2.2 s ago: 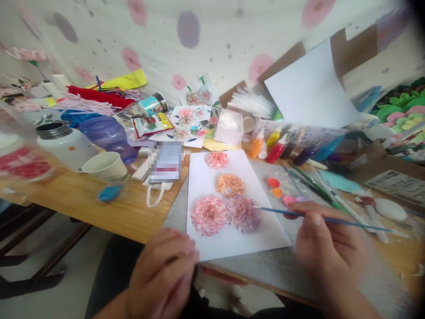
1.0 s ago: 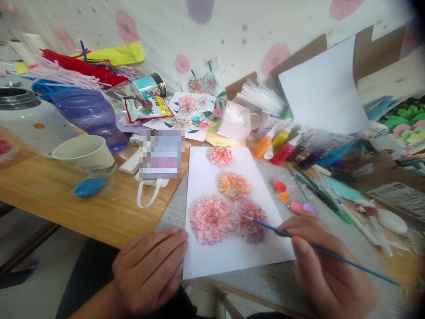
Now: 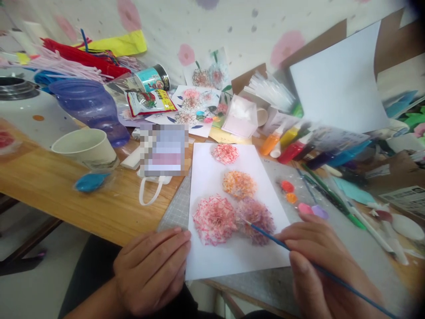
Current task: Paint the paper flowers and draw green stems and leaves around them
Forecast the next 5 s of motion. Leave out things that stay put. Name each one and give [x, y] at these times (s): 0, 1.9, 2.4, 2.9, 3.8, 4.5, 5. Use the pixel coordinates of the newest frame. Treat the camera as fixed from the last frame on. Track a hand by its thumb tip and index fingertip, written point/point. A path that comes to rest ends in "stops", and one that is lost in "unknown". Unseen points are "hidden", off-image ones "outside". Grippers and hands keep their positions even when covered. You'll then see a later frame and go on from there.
blue paintbrush: [319, 268] outside [417, 236] [347, 256] [312, 247] [319, 256] [319, 260]
right hand: [292, 256]/[286, 252] [397, 226]/[393, 226] [396, 223]/[389, 225] [329, 250]/[320, 248] [286, 241]/[280, 238] [293, 249]/[288, 249] [290, 248]/[282, 248]

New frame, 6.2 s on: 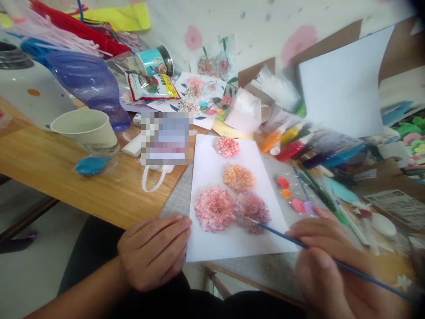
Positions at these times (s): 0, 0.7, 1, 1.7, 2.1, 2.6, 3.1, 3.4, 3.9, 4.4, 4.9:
blue paintbrush: [331, 260] [401, 241] [381, 249] [321, 273] [323, 278] [327, 279] [325, 277] [326, 274] [330, 274] [329, 279] [335, 282]
right hand: [310, 246]/[306, 243] [381, 227]/[376, 227] unknown

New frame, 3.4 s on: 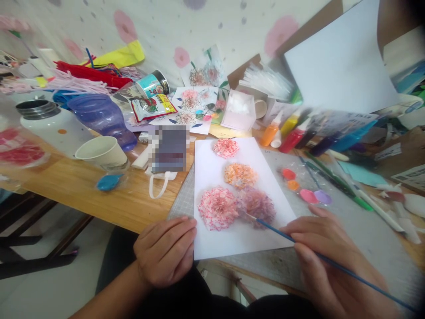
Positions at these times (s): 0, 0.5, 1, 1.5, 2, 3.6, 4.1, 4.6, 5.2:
blue paintbrush: [328, 261] [333, 260] [333, 266] [339, 268] [344, 266] [398, 286] [333, 278] [361, 282] [363, 290]
right hand: [295, 246]/[291, 244] [301, 247]/[297, 246] [299, 252]/[293, 252] [306, 254]/[301, 253] [310, 251]/[305, 254] [352, 263]/[347, 259] [302, 261]/[298, 262] [315, 261]/[312, 258] [318, 264]/[312, 264]

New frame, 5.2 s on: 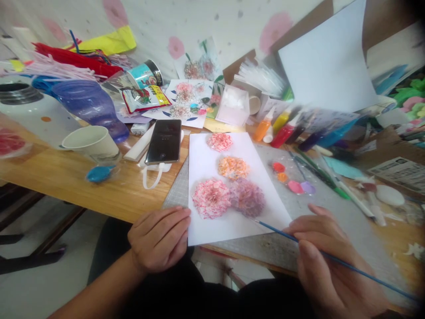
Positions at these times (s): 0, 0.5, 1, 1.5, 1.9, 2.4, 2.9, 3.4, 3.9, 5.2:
blue paintbrush: [336, 260] [315, 256] [314, 257] [321, 254] [325, 251] [321, 247] [313, 243] [311, 238] [328, 201] [328, 155]
right hand: [300, 243]/[295, 242] [287, 244]/[286, 243] [286, 241]/[283, 242] [287, 237]/[284, 236] [292, 239]/[290, 234] [289, 231]/[286, 225] [291, 234]/[286, 229] [291, 231]/[287, 224] [314, 204]/[311, 193] [326, 153]/[322, 151]

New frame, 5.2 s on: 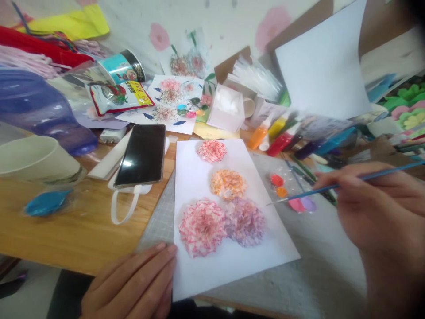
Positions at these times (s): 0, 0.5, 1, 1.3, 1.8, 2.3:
blue paintbrush: [345, 183] [386, 202] [398, 197] [325, 191] [312, 187] [320, 199]
right hand: [341, 179]/[338, 177] [366, 195]/[366, 197] [392, 191]/[385, 191] [320, 185]/[315, 190] [304, 184]/[298, 188] [304, 201]/[299, 202]

